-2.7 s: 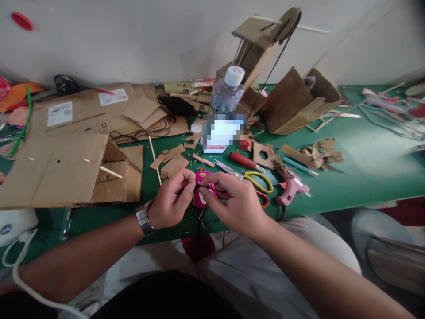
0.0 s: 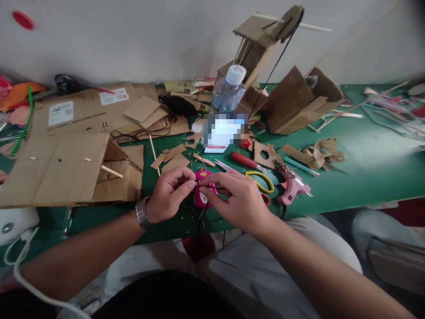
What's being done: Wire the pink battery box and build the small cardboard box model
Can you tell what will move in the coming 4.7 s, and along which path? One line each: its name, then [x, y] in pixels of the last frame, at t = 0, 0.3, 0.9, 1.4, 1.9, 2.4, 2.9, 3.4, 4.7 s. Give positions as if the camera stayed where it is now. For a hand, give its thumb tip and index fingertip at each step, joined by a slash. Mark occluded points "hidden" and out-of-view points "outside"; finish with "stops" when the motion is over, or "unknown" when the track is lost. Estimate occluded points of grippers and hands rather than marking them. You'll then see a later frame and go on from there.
black string: [198, 185] [200, 187] stops
left hand: [197, 180]/[193, 186] [196, 180]/[192, 187] [201, 183]/[200, 186] [200, 183]/[197, 188] [200, 188]/[197, 195] [204, 191]/[198, 198] [202, 184]/[196, 191] [203, 186]/[197, 193] [204, 187]/[199, 194]
right hand: [202, 187]/[200, 184] [208, 184]/[204, 186] [204, 189]/[200, 183] [207, 187]/[200, 184] [206, 187]/[202, 187] [207, 183]/[202, 185] [212, 190]/[205, 189] [214, 189]/[205, 191] [204, 191]/[201, 187]

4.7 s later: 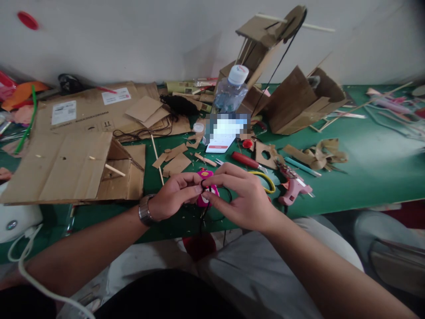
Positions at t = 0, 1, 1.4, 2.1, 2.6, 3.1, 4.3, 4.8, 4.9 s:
left hand: [206, 186]/[200, 193] [202, 184]/[198, 189] [204, 183]/[201, 188] [204, 180]/[203, 182] [207, 184]/[201, 183] [207, 181]/[201, 184] [203, 181]/[198, 185] [198, 181]/[196, 185] [199, 180]/[196, 184]
right hand: [206, 190]/[203, 187] [207, 187]/[204, 189] [207, 184]/[206, 185] [212, 182]/[207, 182] [211, 184]/[206, 184] stops

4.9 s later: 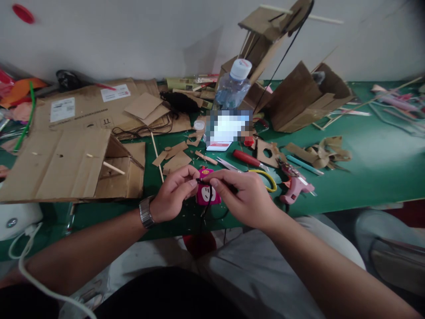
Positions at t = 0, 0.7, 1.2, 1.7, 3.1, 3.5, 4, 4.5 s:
left hand: [200, 178]/[196, 182] [200, 179]/[201, 171] [205, 179]/[201, 177] [196, 175]/[195, 177] [205, 184]/[200, 188] [201, 183]/[197, 189] [205, 184]/[201, 186] [204, 185]/[200, 188]

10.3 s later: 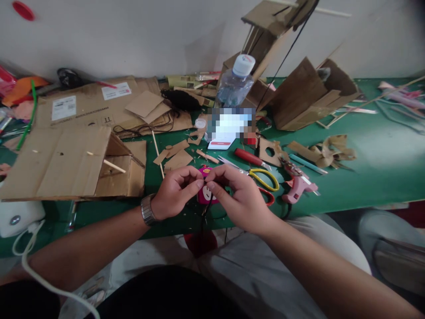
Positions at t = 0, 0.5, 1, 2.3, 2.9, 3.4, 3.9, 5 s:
black string: [205, 183] [205, 183] [207, 182] [204, 184] [202, 187] [204, 180] [200, 175] [207, 187]
left hand: [209, 181]/[201, 184] [208, 181]/[201, 184] [208, 181]/[200, 185] [201, 176]/[203, 184] [204, 182]/[201, 189] [198, 172]/[194, 177] [190, 157]/[187, 163] [203, 173]/[204, 182]

